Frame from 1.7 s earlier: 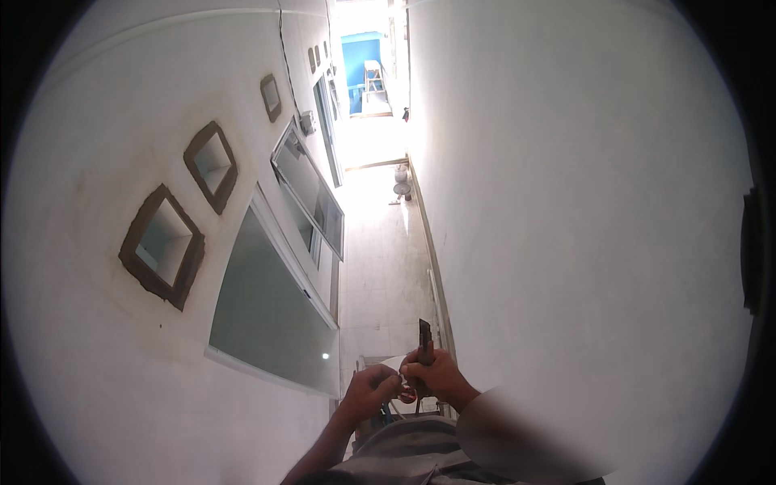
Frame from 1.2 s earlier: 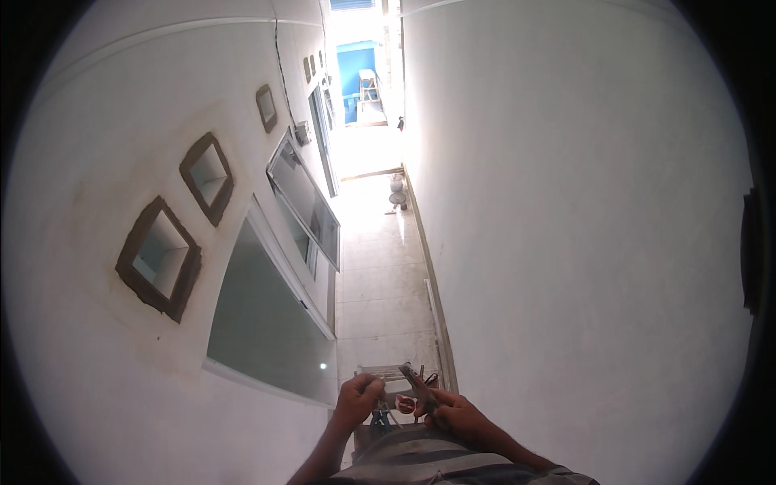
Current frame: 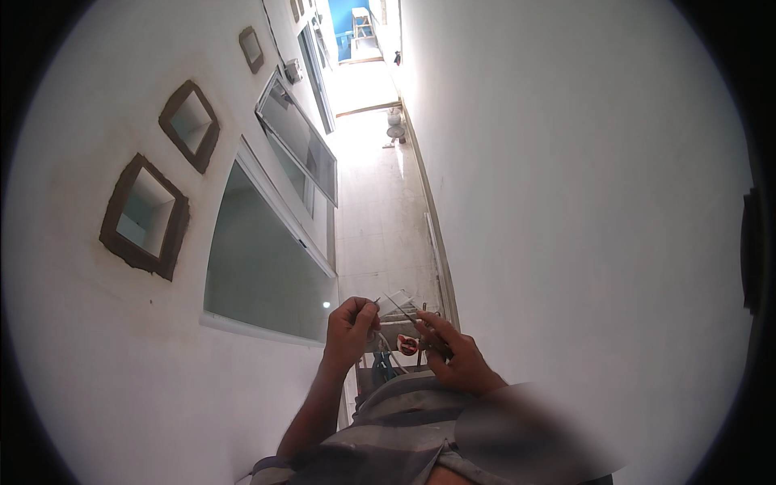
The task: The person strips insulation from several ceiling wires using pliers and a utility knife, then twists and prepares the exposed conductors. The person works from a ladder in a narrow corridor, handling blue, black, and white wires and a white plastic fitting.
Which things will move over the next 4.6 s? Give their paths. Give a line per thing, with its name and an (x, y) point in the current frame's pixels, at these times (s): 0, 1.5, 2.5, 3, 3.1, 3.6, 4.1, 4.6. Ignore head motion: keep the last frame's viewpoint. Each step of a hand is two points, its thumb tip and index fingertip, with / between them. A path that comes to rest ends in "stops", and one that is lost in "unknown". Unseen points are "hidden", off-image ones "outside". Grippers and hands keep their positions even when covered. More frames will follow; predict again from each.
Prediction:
utility knife: (420, 327) (436, 288) (420, 349) (421, 349) (420, 346) (420, 338) (434, 329) (429, 333)
white plastic light fitting with wires: (394, 304) (407, 351) (412, 319) (409, 319) (409, 318) (404, 324) (410, 335) (413, 328)
left hand: (371, 305)/(377, 310) (398, 334)/(402, 343) (380, 315)/(384, 324) (384, 318)/(385, 322) (385, 318)/(385, 322) (387, 319)/(389, 321) (407, 331)/(408, 336) (412, 346)/(411, 346)
right hand: (423, 350)/(423, 315) (412, 326)/(415, 327) (421, 375)/(421, 333) (417, 369)/(418, 333) (416, 367)/(416, 330) (412, 354)/(413, 330) (415, 336)/(416, 326) (415, 341)/(422, 336)

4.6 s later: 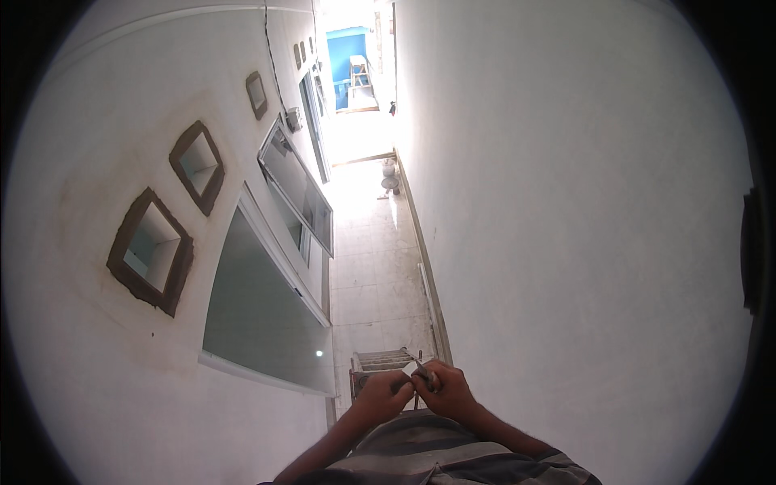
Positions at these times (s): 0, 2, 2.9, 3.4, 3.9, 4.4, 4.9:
utility knife: (426, 373) (448, 347) (436, 371) (442, 380) (443, 378) (441, 373) (446, 363)
white plastic light fitting with wires: (410, 370) (417, 387) (401, 368) (406, 372) (414, 373) (413, 385) (412, 397)
left hand: (409, 386)/(408, 387) (407, 384)/(400, 390) (403, 377)/(407, 389) (408, 385)/(409, 396) (415, 391)/(407, 392) (414, 394)/(406, 396) (406, 411)/(396, 414)
right hand: (412, 381)/(419, 376) (420, 367)/(422, 373) (411, 386)/(411, 372) (416, 384)/(416, 376) (419, 383)/(420, 382) (419, 383)/(423, 385) (431, 373)/(434, 375)

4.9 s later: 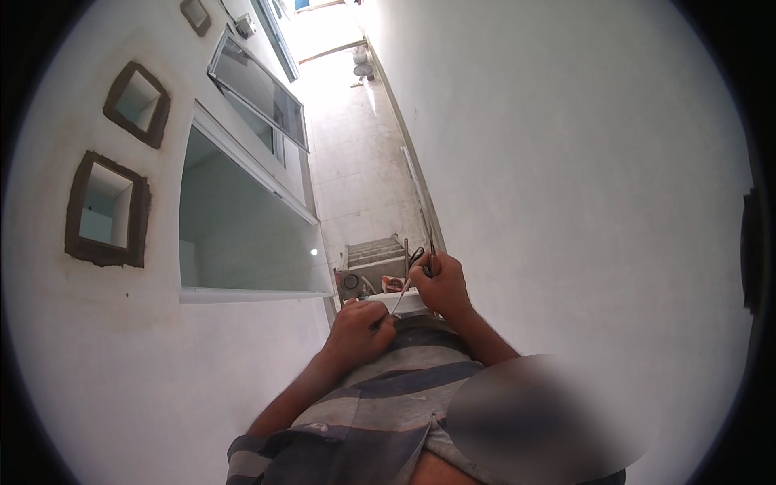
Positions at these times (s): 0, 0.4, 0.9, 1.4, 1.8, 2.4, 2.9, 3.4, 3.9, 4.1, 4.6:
utility knife: (433, 257) (436, 252) (430, 248) (433, 262) (428, 278) (449, 257) (457, 243) (430, 271) (420, 283) (415, 279) (464, 258)
white plastic light fitting with wires: (395, 302) (396, 295) (401, 269) (393, 300) (388, 305) (390, 286) (386, 269) (390, 287) (393, 294) (386, 299) (383, 297)
left hand: (389, 321)/(378, 325) (376, 326)/(363, 332) (395, 278)/(394, 263) (395, 277)/(399, 273) (386, 272)/(392, 279) (358, 244)/(362, 250) (401, 304)/(397, 299) (379, 276)/(376, 273) (389, 287)/(392, 276) (384, 283)/(387, 275) (341, 264)/(346, 267)
right hand: (416, 270)/(420, 272) (421, 262)/(424, 266) (403, 266)/(404, 263) (403, 268)/(402, 264) (402, 285)/(399, 275) (410, 279)/(410, 279) (416, 263)/(415, 262) (401, 285)/(401, 278) (402, 287)/(391, 272) (400, 284)/(400, 275) (426, 289)/(427, 284)

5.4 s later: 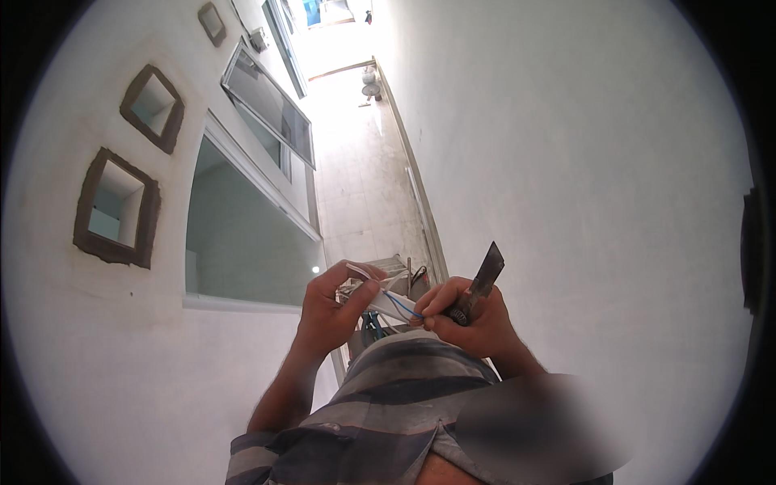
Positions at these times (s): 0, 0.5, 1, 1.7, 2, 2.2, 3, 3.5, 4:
utility knife: (475, 289) (448, 349) (472, 354) (435, 345) (431, 341) (421, 338) (442, 328) (433, 354) (423, 375)
white plastic light fitting with wires: (388, 303) (372, 334) (396, 367) (399, 368) (399, 365) (395, 363) (383, 348) (383, 362) (383, 351)
left hand: (376, 286)/(379, 282) (364, 304)/(365, 307) (410, 328)/(407, 332) (408, 324)/(409, 330) (405, 317)/(405, 325) (399, 313)/(399, 323) (390, 316)/(406, 270) (389, 339)/(389, 330) (393, 350)/(394, 330)
right hand: (429, 322)/(430, 316) (404, 390)/(395, 377) (476, 370)/(465, 343) (473, 359)/(445, 346) (473, 359)/(449, 341) (459, 358)/(435, 339) (414, 343)/(412, 323) (413, 367)/(411, 354) (413, 385)/(411, 371)

